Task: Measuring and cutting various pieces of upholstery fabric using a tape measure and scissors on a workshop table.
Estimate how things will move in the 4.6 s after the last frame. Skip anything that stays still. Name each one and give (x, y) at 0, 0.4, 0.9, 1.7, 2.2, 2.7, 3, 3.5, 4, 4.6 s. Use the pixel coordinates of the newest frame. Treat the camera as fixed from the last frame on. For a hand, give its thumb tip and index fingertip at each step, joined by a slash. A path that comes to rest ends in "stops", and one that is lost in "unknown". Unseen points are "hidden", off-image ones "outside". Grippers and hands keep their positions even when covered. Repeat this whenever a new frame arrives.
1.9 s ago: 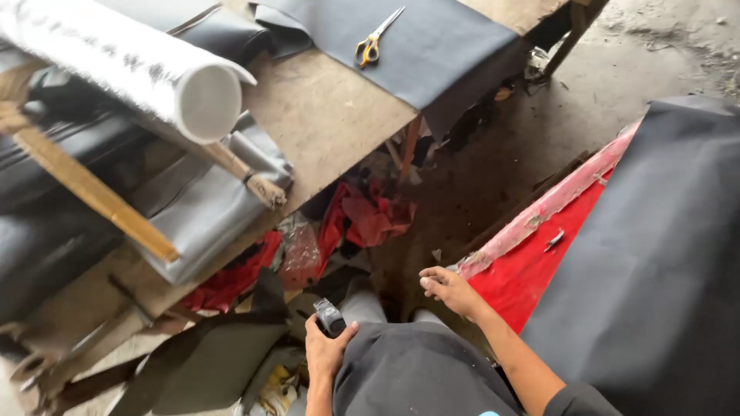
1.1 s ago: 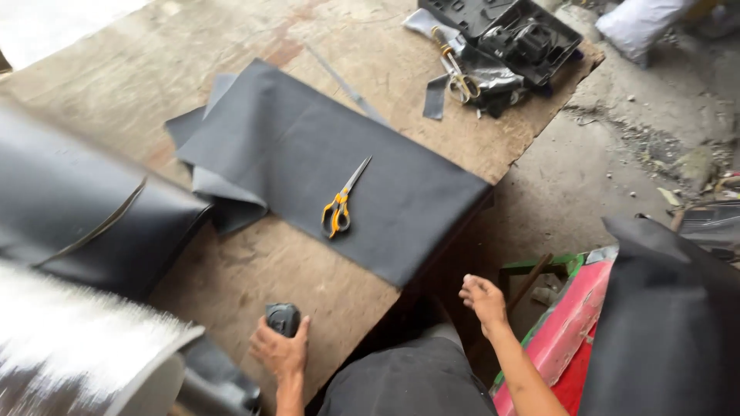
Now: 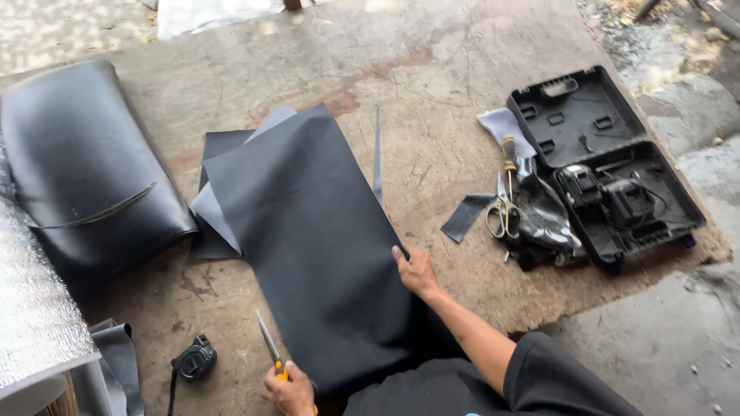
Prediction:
yellow-handled scissors: (279, 365) (295, 366) (299, 360) (302, 367) (304, 367) (298, 366) outside outside outside outside
dark gray rectangular vinyl piece: (318, 248) (398, 232) (450, 203) (528, 160) stops
small folded gray vinyl offcut: (216, 214) (216, 214) (216, 214) (216, 214) (243, 170) (365, 271) (368, 341) outside outside hidden
left hand: (289, 361)/(276, 367) (302, 367)/(290, 372) (307, 363)/(298, 371) (307, 364)/(304, 379) (304, 365)/(308, 379) (306, 367)/(301, 375) (332, 395)/(336, 402) outside outside outside
right hand: (394, 247)/(402, 242) (492, 212)/(492, 214) unknown

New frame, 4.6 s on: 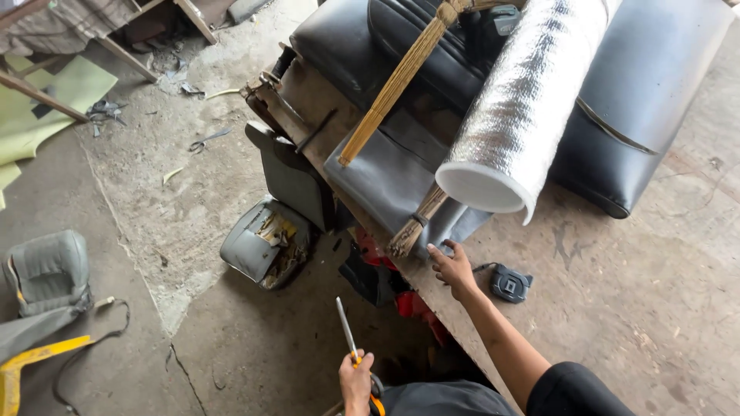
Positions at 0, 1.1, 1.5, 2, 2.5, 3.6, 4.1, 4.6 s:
black tape measure with green blade: (510, 284) (510, 284) (510, 284) (510, 284) (517, 290) (531, 303) stops
yellow-handled scissors: (356, 358) (330, 228) (343, 258) (451, 319) (485, 306) stops
large glossy black vinyl sheet with gray backing: (405, 185) (411, 294) outside outside outside (715, 397) (718, 403) (669, 367)
left hand: (369, 354)/(366, 353) (343, 231)/(337, 230) (351, 256)/(342, 247) (452, 314)/(435, 293) (519, 306)/(508, 282) (543, 372)/(541, 371) (611, 383)/(591, 357) outside
right hand: (430, 244)/(444, 242) (388, 364)/(399, 395) outside outside outside outside outside outside

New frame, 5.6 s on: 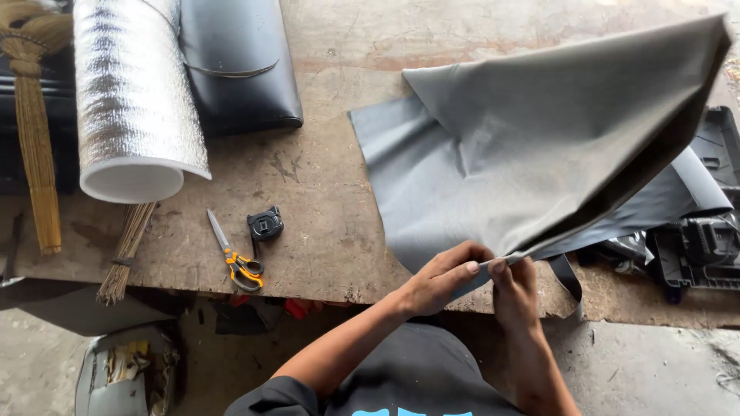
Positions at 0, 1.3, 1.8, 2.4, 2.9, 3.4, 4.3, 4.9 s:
black tape measure with green blade: (265, 224) (265, 224) (265, 224) (265, 224) (265, 224) (311, 300) outside outside
large glossy black vinyl sheet with gray backing: (520, 162) (474, 110) (439, 105) (446, 122) stops
left hand: (482, 262)/(496, 261) outside outside (284, 68)/(278, 55) (270, 256)/(236, 238) (306, 325)/(328, 288) outside outside

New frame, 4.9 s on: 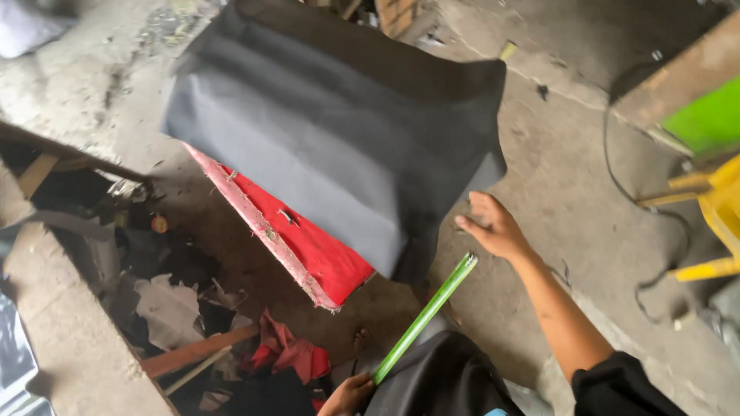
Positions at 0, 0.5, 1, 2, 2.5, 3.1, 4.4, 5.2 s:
black tape measure with green blade: (356, 399) hidden hidden (436, 328) (485, 289) (454, 280) (437, 275) (454, 264)
large matte dark gray vinyl sheet: (341, 133) (376, 130) (363, 131) (374, 123) (395, 119) (408, 114) (411, 113) (417, 122)
right hand: (459, 219)/(468, 197) (375, 151)/(373, 127) (366, 126)/(360, 100) (512, 105)/(507, 118) (510, 77)/(514, 82) (514, 65)/(520, 70) (509, 66)/(514, 72) (498, 120)/(497, 112)

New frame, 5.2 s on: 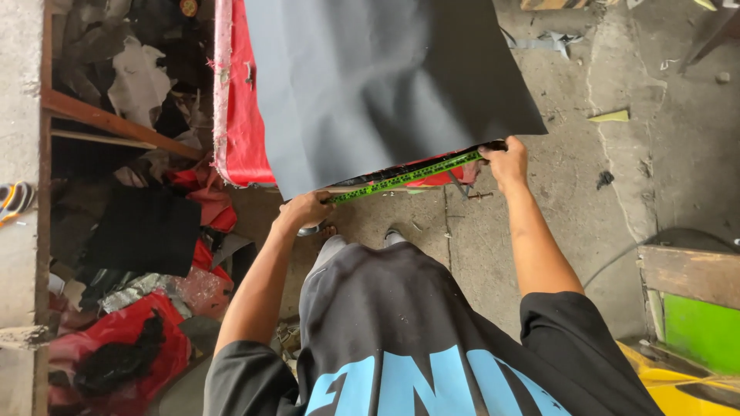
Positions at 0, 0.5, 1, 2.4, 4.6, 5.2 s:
black tape measure with green blade: (308, 223) (285, 219) (283, 218) (288, 212) (239, 370) (169, 295)
left hand: (331, 204)/(333, 199) (308, 200)/(312, 198) (309, 202)/(317, 192) (315, 204)/(321, 193) (233, 358)/(241, 360) (166, 273)/(175, 272)
right hand: (482, 148)/(490, 142) (485, 149)/(495, 138) (483, 151)/(519, 123) (503, 143)/(505, 136) (354, 228)/(360, 230) (156, 210)/(170, 207)

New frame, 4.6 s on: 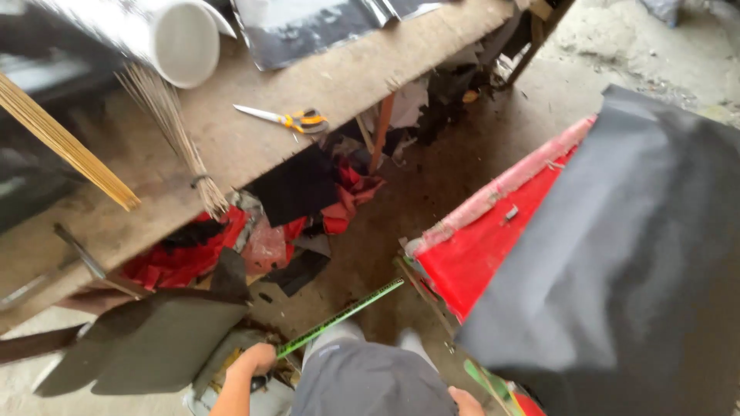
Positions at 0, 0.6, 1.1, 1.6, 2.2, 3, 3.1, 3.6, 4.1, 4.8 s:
black tape measure with green blade: (259, 374) (310, 286) (281, 245) (382, 283) (644, 380) (701, 404) (696, 398) (667, 409) outside outside
left hand: (266, 361)/(267, 368) (326, 269)/(329, 274) (291, 264)/(297, 244) (393, 229)/(390, 221) outside/(633, 379) outside/(688, 395) outside/(687, 390) outside/(667, 403) outside/(656, 414) outside
right hand: (451, 387)/(448, 388) (380, 237)/(381, 238) (462, 287)/(450, 285) outside outside outside outside outside outside outside

